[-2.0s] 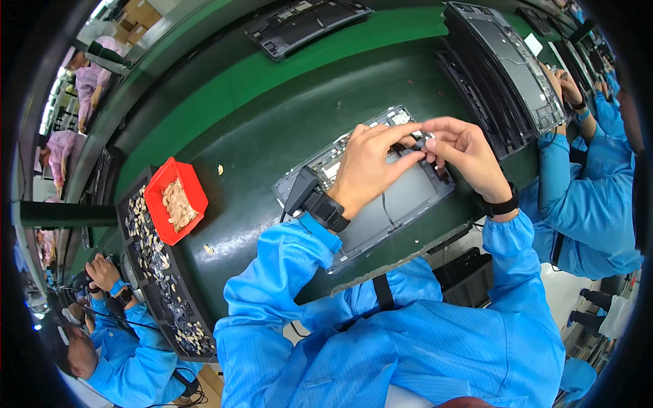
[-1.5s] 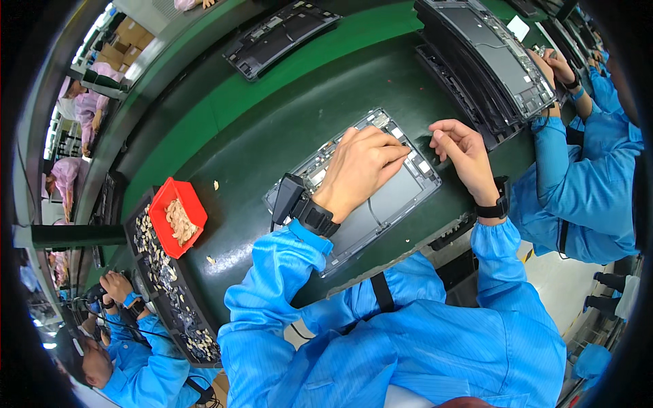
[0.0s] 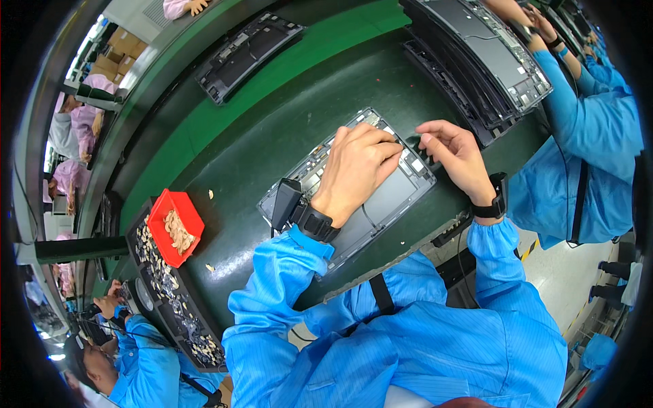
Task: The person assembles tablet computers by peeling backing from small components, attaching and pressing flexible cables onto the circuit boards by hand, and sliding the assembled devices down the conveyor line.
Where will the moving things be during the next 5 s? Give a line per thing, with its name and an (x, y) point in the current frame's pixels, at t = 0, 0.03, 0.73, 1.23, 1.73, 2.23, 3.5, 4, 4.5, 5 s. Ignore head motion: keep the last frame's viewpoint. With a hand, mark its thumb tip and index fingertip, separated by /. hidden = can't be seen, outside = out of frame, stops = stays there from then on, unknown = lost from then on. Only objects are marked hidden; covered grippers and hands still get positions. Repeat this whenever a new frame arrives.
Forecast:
open gray tablet chassis: (348, 191) (348, 191) (348, 191) (342, 185) (332, 188) outside (270, 94) (351, 176) (324, 211) (324, 211)
black flex cable: hidden hidden hidden hidden hidden hidden hidden (201, 316) (254, 311) (272, 263)
left hand: (397, 158)/(398, 150) (397, 158)/(398, 150) (399, 155)/(397, 148) (425, 223)/(395, 160) (408, 206)/(394, 166) (296, 283)/(291, 274) (294, 292)/(286, 285) (207, 324)/(197, 321) (234, 316)/(228, 300) (268, 269)/(252, 257)
right hand: (423, 138)/(416, 132) (422, 139)/(414, 132) (413, 154)/(409, 144) (412, 141)/(418, 142) (407, 143)/(400, 141) outside (390, 84)/(373, 27) (412, 176)/(417, 140) (284, 309)/(260, 284) (280, 261)/(269, 253)

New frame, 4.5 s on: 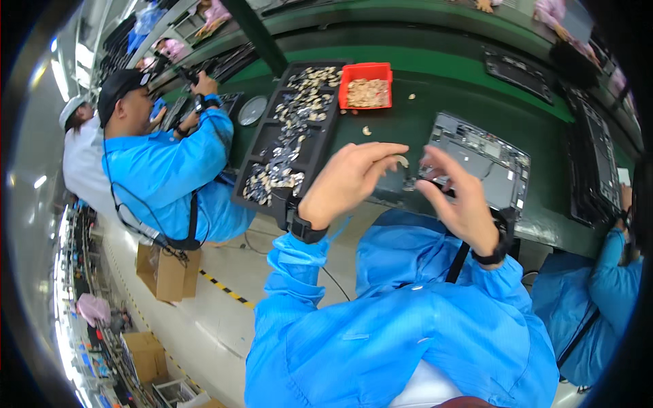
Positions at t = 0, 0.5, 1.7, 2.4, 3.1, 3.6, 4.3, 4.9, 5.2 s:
open gray tablet chassis: (476, 166) (476, 166) (476, 166) (476, 166) (476, 166) (476, 166) (471, 206) (468, 214) (467, 214)
black flex cable: (404, 169) (440, 156) (430, 131) (439, 137) (417, 107) (463, 145) (510, 191) (496, 190) (493, 187)
left hand: (381, 160)/(396, 144) (435, 156)/(434, 140) (417, 126)/(414, 114) (429, 135)/(429, 126) (408, 117)/(411, 120) (461, 158)/(462, 151) (474, 187)/(494, 178) (469, 195)/(488, 184) (470, 196)/(486, 187)
right hand: (426, 187)/(430, 155) (444, 159)/(437, 152) (432, 144)/(426, 135) (443, 143)/(433, 131) (431, 128)/(429, 101) (476, 144)/(471, 134) (513, 192)/(514, 194) (502, 188)/(501, 191) (499, 189)/(498, 191)

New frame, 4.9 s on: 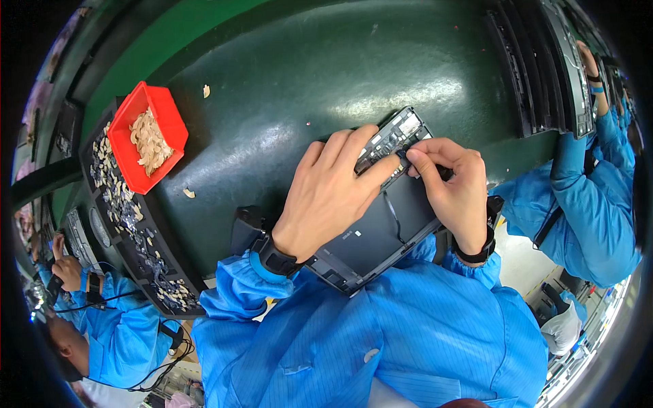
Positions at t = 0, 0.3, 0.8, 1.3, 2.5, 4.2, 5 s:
open gray tablet chassis: (375, 202) (374, 202) (374, 202) (374, 202) (374, 202) (357, 196) hidden
black flex cable: (405, 157) (399, 160) (398, 163) (398, 164) (445, 161) hidden hidden
left hand: (365, 185)/(389, 160) (368, 191)/(387, 170) (369, 193)/(387, 171) (370, 190)/(390, 165) (431, 187)/(430, 172) (414, 235)/(418, 180) (361, 197)/(338, 148)
right hand: (413, 154)/(413, 153) (409, 158)/(408, 158) (408, 159)/(408, 159) (406, 160)/(406, 159) (452, 152)/(453, 143) (442, 159)/(439, 157) unknown

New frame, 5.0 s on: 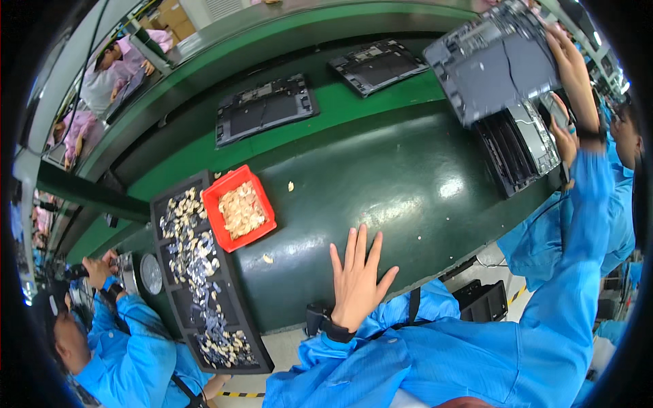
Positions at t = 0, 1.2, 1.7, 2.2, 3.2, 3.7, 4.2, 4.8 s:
open gray tablet chassis: (495, 63) (423, 52) (406, 73) stops
open gray tablet chassis: (377, 66) (377, 66) (360, 81) (351, 81) (381, 206) stops
black flex cable: hidden hidden hidden hidden (186, 253) (283, 235) (344, 210) (344, 223)
left hand: (395, 270)/(378, 235) (392, 263)/(390, 245) (396, 257)/(394, 239) (317, 267)/(306, 258) (185, 247)/(182, 246) (279, 242)/(270, 229) (350, 231)/(344, 216) (344, 234)/(336, 219)
right hand: (547, 36)/(542, 26) (421, 48)/(416, 34) (360, 80)/(361, 60) (356, 60)/(347, 38) (395, 176)/(384, 156) (326, 245)/(315, 225) (349, 218)/(341, 208) (359, 230)/(343, 221)

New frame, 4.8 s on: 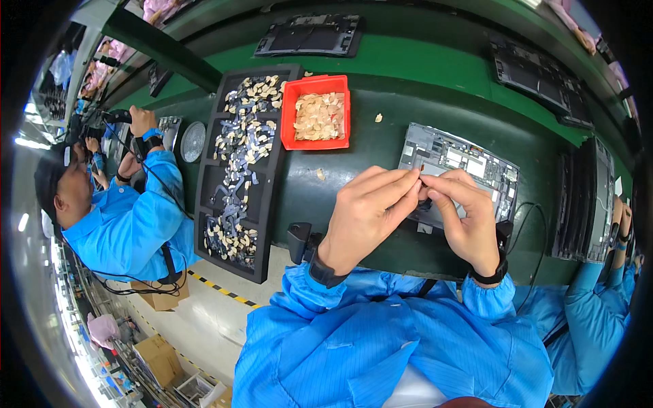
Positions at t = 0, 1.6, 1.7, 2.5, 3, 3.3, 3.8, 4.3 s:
open gray tablet chassis: (458, 184) (458, 184) (458, 184) (458, 184) (458, 184) (458, 184) (458, 184) (443, 211)
black flex cable: (421, 177) (394, 153) (394, 155) (404, 158) (391, 163) (401, 149) (467, 195) (492, 253)
left hand: (416, 187)/(418, 168) (386, 155)/(384, 140) (385, 157)/(384, 143) (394, 164)/(397, 148) (359, 141)/(360, 139) (381, 150)/(375, 146) (456, 198)/(456, 187) (452, 203)/(475, 183)
right hand: (431, 192)/(422, 175) (410, 167)/(394, 148) (411, 169)/(394, 151) (403, 166)/(391, 158) (405, 176)/(398, 166) (413, 168)/(408, 147) (478, 181)/(474, 156) (494, 258)/(495, 254)

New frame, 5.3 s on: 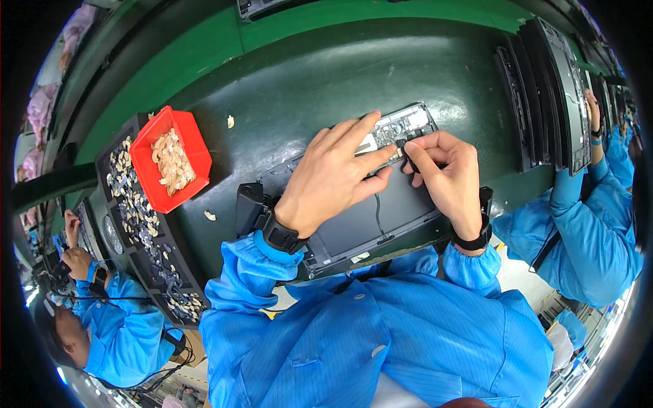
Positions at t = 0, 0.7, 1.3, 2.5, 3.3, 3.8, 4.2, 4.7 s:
black flex cable: (403, 154) (407, 154) (403, 155) (404, 154) (407, 154) (445, 149) (452, 139) (460, 129)
left hand: (383, 173)/(388, 150) (379, 172)/(399, 146) (377, 173)/(394, 152) (380, 173)/(393, 152) (383, 172)/(390, 147) (421, 176)/(427, 165) stops
right hand: (409, 146)/(410, 150) (413, 146)/(411, 149) (409, 147)/(408, 150) (409, 147)/(410, 151) (413, 148)/(410, 148) (457, 137)/(447, 131) unknown

